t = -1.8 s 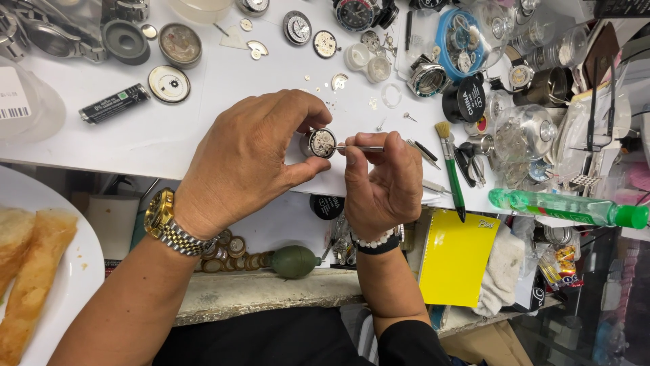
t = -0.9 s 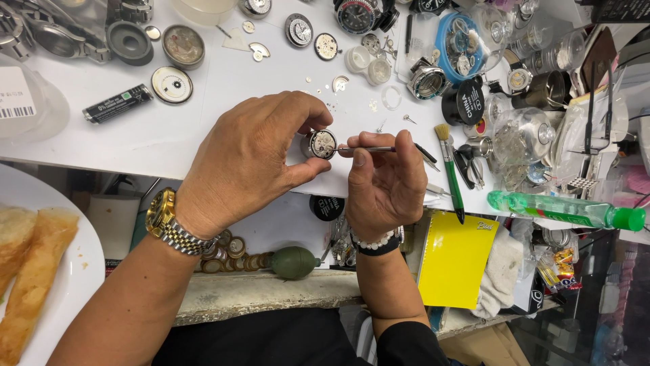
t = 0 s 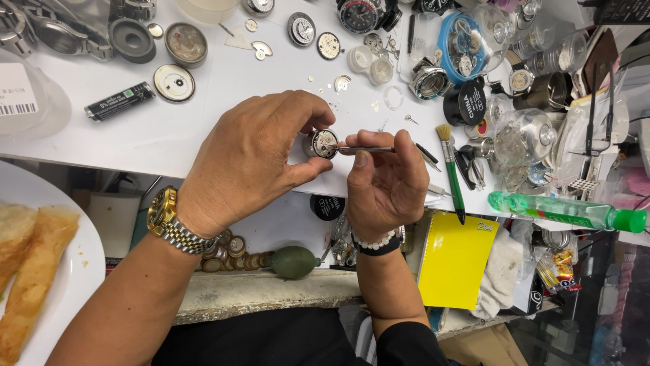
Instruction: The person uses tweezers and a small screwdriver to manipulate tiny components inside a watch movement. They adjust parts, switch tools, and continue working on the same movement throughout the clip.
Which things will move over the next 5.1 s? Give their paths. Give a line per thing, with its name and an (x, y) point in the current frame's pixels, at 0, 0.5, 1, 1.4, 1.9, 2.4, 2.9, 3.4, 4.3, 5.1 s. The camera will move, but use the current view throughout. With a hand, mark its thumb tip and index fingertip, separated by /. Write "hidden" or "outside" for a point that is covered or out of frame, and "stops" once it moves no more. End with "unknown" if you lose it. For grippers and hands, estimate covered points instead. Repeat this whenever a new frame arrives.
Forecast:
small screwdriver with purple end: (368, 149) (366, 151) (365, 151) (364, 148) (361, 143) (360, 144) (427, 139) (439, 172) (429, 169) (429, 169)
long steel tweezers: (437, 190) (437, 190) (437, 190) (437, 190) (437, 190) (437, 190) (437, 190) (437, 190) (393, 215) (384, 213)
watch movement in round holder: (324, 143) (324, 144) (324, 144) (323, 144) (323, 144) (321, 144) (325, 144) (334, 146) stops
left hand: (327, 169)/(321, 121) (328, 170)/(321, 122) (327, 168)/(320, 121) (327, 169)/(320, 122) (326, 168)/(319, 123) (325, 168)/(318, 122) (333, 169)/(324, 121) (336, 167)/(337, 114) (335, 166)/(343, 115) (334, 165)/(345, 116)
right hand: (364, 155)/(406, 138) (362, 155)/(406, 140) (359, 151)/(402, 143) (362, 149)/(396, 139) (371, 144)/(389, 125) (361, 140)/(381, 129) (418, 147)/(440, 140) (433, 181)/(436, 172) (369, 207)/(382, 193) (361, 203)/(370, 194)

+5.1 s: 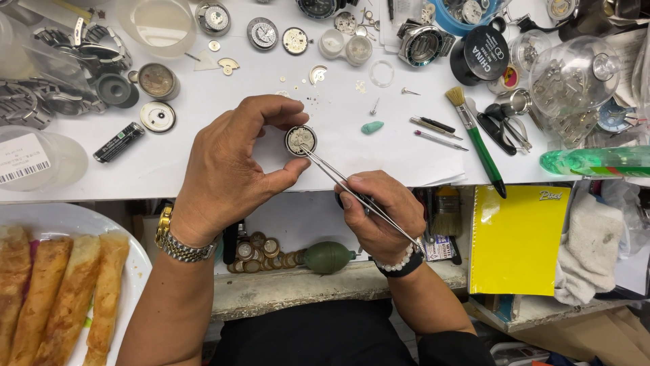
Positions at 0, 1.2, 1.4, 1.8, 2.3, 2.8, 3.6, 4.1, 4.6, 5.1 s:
long steel tweezers: (366, 201) (364, 202) (365, 202) (365, 202) (365, 202) (459, 231) (416, 168) stops
left hand: (305, 160)/(293, 109) (309, 162)/(282, 96) (309, 163)/(282, 97) (309, 162)/(284, 96) (308, 162)/(285, 95) (311, 162)/(291, 97) (316, 173)/(293, 103) (314, 163)/(288, 97) (311, 164)/(293, 103) unknown
right hand: (344, 193)/(351, 183) (345, 199)/(353, 186) (343, 199)/(352, 187) (344, 198)/(352, 186) (345, 198)/(353, 186) (452, 227)/(441, 199) (464, 132)/(468, 130) (559, 135)/(561, 136) (406, 177)/(411, 167) (405, 209)/(404, 208)

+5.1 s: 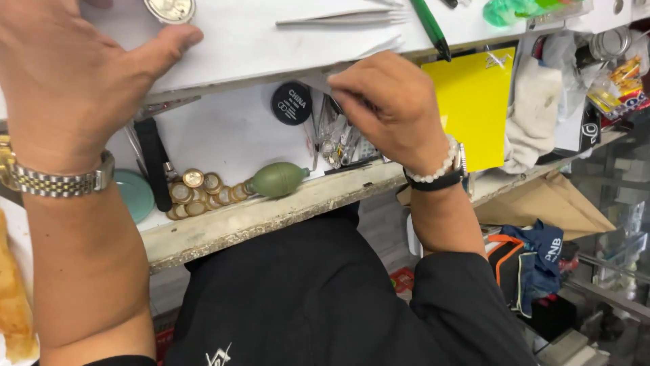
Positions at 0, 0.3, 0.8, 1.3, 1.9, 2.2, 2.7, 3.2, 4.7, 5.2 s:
small screwdriver with green band: hidden hidden hidden hidden (344, 117) (303, 32) outside outside outside outside
right hand: (335, 87)/(333, 84) (340, 139)/(337, 138) (344, 141)/(354, 143) (349, 143)/(336, 141) (342, 125)/(330, 110) (302, 36)/outside (209, 9)/outside (196, 5)/outside (180, 9)/outside outside

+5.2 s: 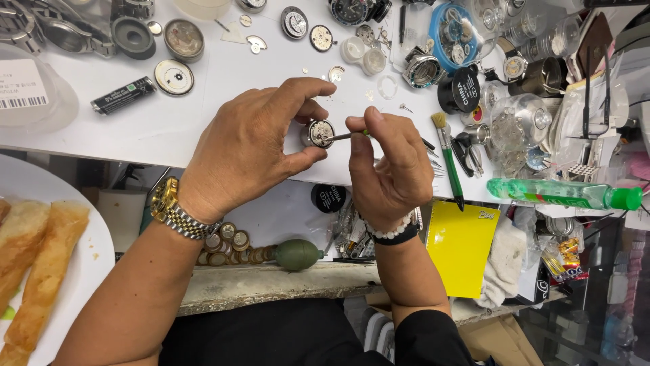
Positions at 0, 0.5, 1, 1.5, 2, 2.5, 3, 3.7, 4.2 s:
long steel tweezers: (437, 169) (437, 169) (437, 169) (422, 161) (255, 76) (259, 104) (267, 106) (264, 102) (264, 102)
small screwdriver with green band: (348, 135) (346, 134) (415, 135) (444, 145) (394, 140) (361, 137) (359, 137) (354, 136) (352, 137)
left hand: (322, 155)/(327, 93) (322, 155)/(326, 92) (323, 153)/(333, 87) (377, 195)/(383, 145) (306, 114)/(302, 102) (309, 128)/(300, 115) stops
right hand: (359, 132)/(374, 118) (345, 133)/(365, 116) (410, 150)/(401, 138) (407, 167)/(419, 157) (387, 144)/(435, 122) (358, 142)/(400, 124) (359, 142)/(400, 120) (351, 139)/(382, 122) (351, 139)/(381, 125)

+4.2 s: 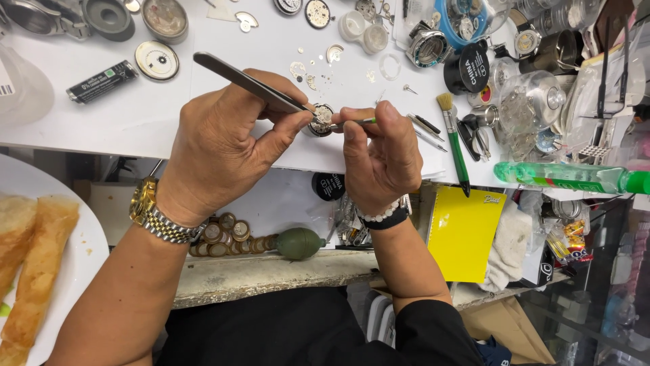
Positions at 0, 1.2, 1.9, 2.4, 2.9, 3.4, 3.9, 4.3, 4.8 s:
long steel tweezers: (256, 86) (246, 88) (255, 97) (257, 97) (256, 95) (257, 97) (256, 94) (251, 92) (238, 84)
small screwdriver with green band: (354, 123) (351, 127) (350, 127) (342, 131) (334, 123) stops
right hand: (353, 124)/(386, 110) (353, 131)/(391, 120) (351, 133)/(384, 117) (342, 133)/(367, 132) (335, 124)/(351, 116) (342, 126)/(354, 107) (335, 119)/(349, 106) (336, 116)/(349, 103) (339, 123)/(345, 103)

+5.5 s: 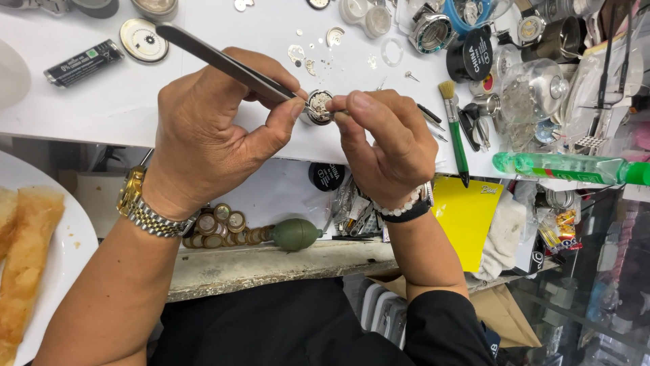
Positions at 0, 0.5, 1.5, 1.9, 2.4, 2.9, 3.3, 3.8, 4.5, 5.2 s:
long steel tweezers: (236, 69) (234, 71) (255, 84) (258, 84) (257, 84) (212, 45) (300, 59) (327, 63) (317, 63) (318, 53)
small screwdriver with green band: (338, 112) (338, 106) (354, 117) (349, 119) (342, 116) (403, 131) (413, 127) (428, 121) stops
teal lump of putty: hidden hidden hidden hidden hidden (384, 109) (388, 109) (382, 113) (374, 120) (338, 120)
left hand: (297, 96)/(289, 85) (296, 97)/(288, 87) (309, 106)/(301, 88) (309, 107)/(302, 91) (306, 103)/(300, 93) (295, 102)/(296, 79) (302, 108)/(294, 112) (331, 135)/(313, 87) (322, 126)/(313, 87) (322, 124)/(297, 86)
right hand: (342, 116)/(353, 108) (339, 108)/(351, 93) (362, 123)/(385, 108) (357, 123)/(372, 113) (348, 118)/(362, 108) (401, 134)/(403, 129) (390, 108)/(394, 100) (429, 145)/(408, 147) (366, 128)/(376, 95) (347, 119)/(347, 111)

